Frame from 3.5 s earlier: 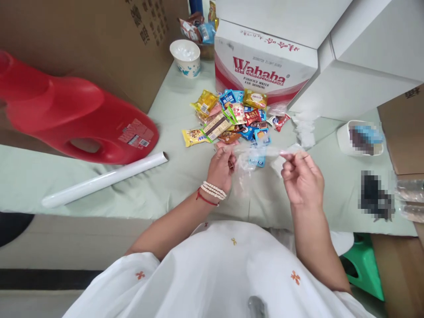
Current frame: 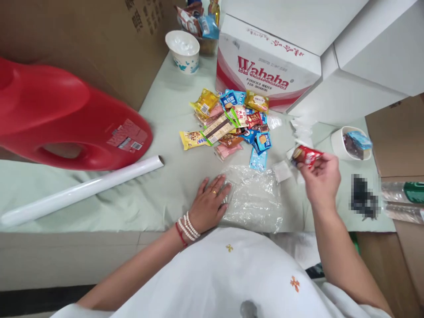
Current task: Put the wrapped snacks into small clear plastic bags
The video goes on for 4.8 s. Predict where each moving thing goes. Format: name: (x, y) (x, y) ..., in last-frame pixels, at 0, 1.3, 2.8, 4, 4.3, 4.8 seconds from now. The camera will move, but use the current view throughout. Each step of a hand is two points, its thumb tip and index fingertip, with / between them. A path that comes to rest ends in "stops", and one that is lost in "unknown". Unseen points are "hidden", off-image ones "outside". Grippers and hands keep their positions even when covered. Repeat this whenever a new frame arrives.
clear plastic wrap: (252, 198) (251, 177) (252, 188) (276, 183) (341, 173) (350, 134)
red and white snack packet: (307, 157) (250, 187) (243, 186) (270, 182) (337, 173) (349, 135)
left hand: (225, 203)/(231, 187) (229, 176)/(224, 154) (222, 179)/(216, 171) (266, 206)/(275, 179) (235, 192)/(239, 180) (198, 207)/(203, 202)
right hand: (295, 164)/(306, 156) (265, 171)/(265, 159) (250, 197)/(236, 192) (267, 190)/(262, 180) (362, 165)/(365, 168) (360, 117)/(360, 126)

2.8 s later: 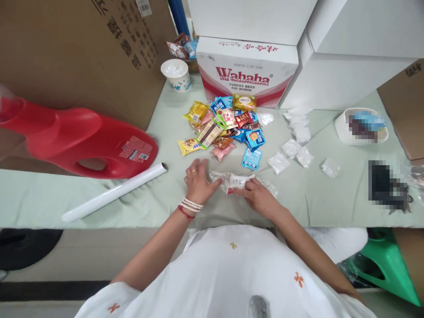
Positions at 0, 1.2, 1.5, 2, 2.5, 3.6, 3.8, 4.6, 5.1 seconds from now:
clear plastic wrap: (244, 184) (259, 176) (342, 159) (355, 116) (358, 102) hidden hidden hidden hidden
red and white snack packet: (238, 184) (258, 177) (342, 161) (356, 117) (363, 106) stops
clear plastic wrap: (278, 163) (278, 163) (278, 163) (278, 163) (278, 163) (247, 174) (257, 175) (247, 174) (246, 181)
left hand: (216, 178)/(211, 172) (256, 200)/(261, 172) (226, 189)/(229, 178) (198, 206)/(201, 200) (199, 207)/(203, 202) (237, 174)/(234, 172) (230, 171)/(227, 175) (229, 163)/(226, 171) (240, 171)/(238, 180)
right hand: (245, 194)/(232, 190) (255, 184)/(253, 175) (367, 148)/(373, 150) (364, 94)/(366, 104) (327, 128)/(322, 126) (248, 177)/(251, 178) (257, 172)/(260, 174) (268, 192)/(266, 195) (250, 183)/(253, 184)

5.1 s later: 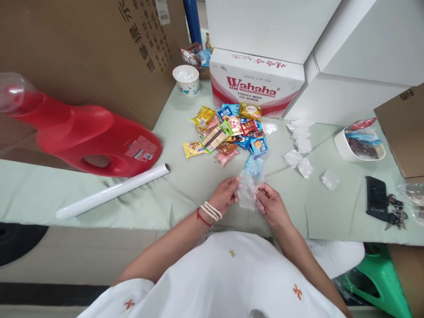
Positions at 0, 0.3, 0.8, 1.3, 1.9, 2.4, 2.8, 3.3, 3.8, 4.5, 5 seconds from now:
clear plastic wrap: (248, 187) (252, 185) (249, 200) (253, 200) (251, 196) (256, 202) (250, 201) (250, 204) stops
blue biscuit packet: (258, 146) (258, 146) (258, 146) (258, 146) (258, 146) (259, 146) (253, 167) (265, 158) (256, 120) (270, 137) (259, 135)
light blue biscuit packet: (254, 165) (254, 165) (254, 165) (254, 165) (254, 165) (254, 165) (252, 170) (264, 160) (256, 121) (268, 137) (258, 135)
yellow cake packet: (250, 111) (250, 111) (250, 111) (250, 111) (250, 111) (250, 111) (250, 111) (250, 111) (250, 107) (257, 117) (257, 117)
left hand: (244, 178)/(240, 186) (245, 180)/(238, 186) (215, 195)/(214, 186) (230, 176)/(229, 184) (214, 174)/(214, 172) (232, 211)/(241, 203) (225, 215)/(235, 210) (223, 214)/(233, 208) (222, 213)/(231, 208) (221, 212)/(231, 207) (220, 209)/(232, 202)
right hand: (254, 190)/(256, 191) (266, 186)/(266, 187) (278, 197)/(277, 198) (287, 205)/(285, 208) (277, 173)/(277, 175) (263, 149)/(259, 138) (253, 167)/(246, 164) (269, 161)/(265, 158) (255, 121)/(256, 119) (274, 139)/(274, 137) (260, 135)/(260, 129)

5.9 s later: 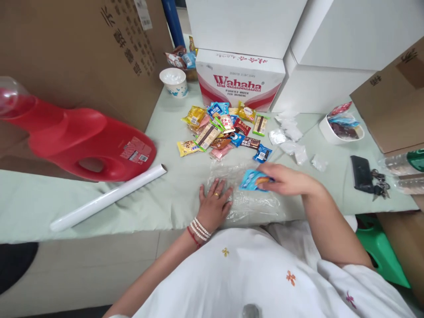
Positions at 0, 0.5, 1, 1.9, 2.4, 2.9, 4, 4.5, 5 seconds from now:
clear plastic wrap: (248, 194) (238, 192) (239, 187) (235, 186) (237, 185) (244, 187) (383, 117) hidden hidden
blue biscuit packet: (256, 181) (244, 185) (241, 188) (236, 185) (238, 185) (244, 187) (383, 117) (363, 118) (343, 119)
light blue biscuit packet: (254, 181) (236, 192) (238, 189) (233, 185) (237, 184) (244, 186) (383, 117) (363, 118) (343, 119)
left hand: (229, 201)/(233, 189) (221, 226)/(223, 206) (216, 183)/(217, 186) (207, 180)/(209, 173) (234, 185)/(239, 183) (238, 186)/(233, 181) (201, 204)/(203, 199) (197, 210)/(203, 200) (197, 209)/(204, 199)
right hand: (259, 183)/(259, 182) (254, 209)/(247, 191) (264, 184)/(264, 187) (245, 197)/(229, 192) (243, 196)/(235, 190) (253, 184)/(253, 185) (401, 117)/(405, 105) unknown

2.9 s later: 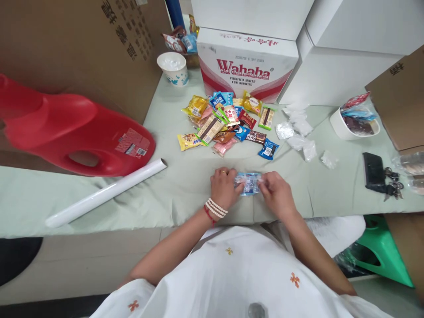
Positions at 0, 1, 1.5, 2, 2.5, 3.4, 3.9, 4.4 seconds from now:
clear plastic wrap: (248, 184) (403, 110) hidden hidden hidden hidden hidden hidden
blue biscuit packet: (248, 184) (403, 110) (381, 111) (359, 111) hidden hidden hidden hidden
light blue biscuit packet: (248, 184) (404, 110) (381, 110) (359, 111) hidden hidden hidden hidden
white plastic tub: (355, 124) (355, 124) (355, 124) (355, 124) (349, 121) (362, 100) (362, 105) (362, 105)
clear plastic wrap: (309, 150) (309, 150) (309, 150) (309, 150) (309, 150) (309, 150) (306, 155) (264, 168)
left hand: (242, 183)/(236, 177) (203, 201)/(204, 196) (198, 207)/(205, 197) (199, 206)/(206, 196) (198, 207)/(205, 199) (198, 209)/(205, 198) (203, 203)/(208, 199) (253, 166)/(250, 169)
right hand: (259, 182)/(258, 182) outside unknown

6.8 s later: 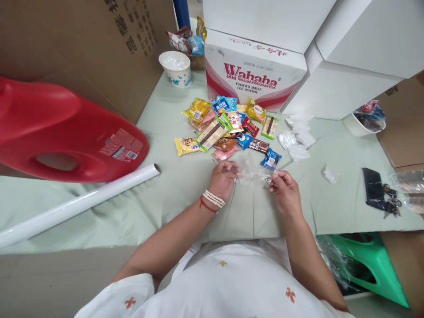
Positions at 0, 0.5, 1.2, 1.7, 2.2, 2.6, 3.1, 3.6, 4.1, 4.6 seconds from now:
clear plastic wrap: (254, 173) (266, 169) (258, 170) (262, 175) (252, 179) (251, 188) (261, 181) (250, 190) (252, 196) (256, 194)
left hand: (237, 176)/(229, 172) (243, 161)/(238, 170) (246, 176)/(249, 176) (250, 181)/(246, 159) (240, 162)/(241, 175) (241, 164)/(252, 168) (231, 156)/(238, 167) (230, 185)/(225, 168) (223, 166)/(221, 169) (239, 202)/(238, 181)
right hand: (272, 174)/(273, 177) (296, 179)/(298, 179) (266, 171)/(268, 169) (261, 183)/(260, 185) (269, 183)/(269, 184) (258, 174)/(253, 181) (299, 178)/(293, 180) (277, 185)/(272, 186) (289, 192)/(286, 189) (291, 171)/(289, 174)

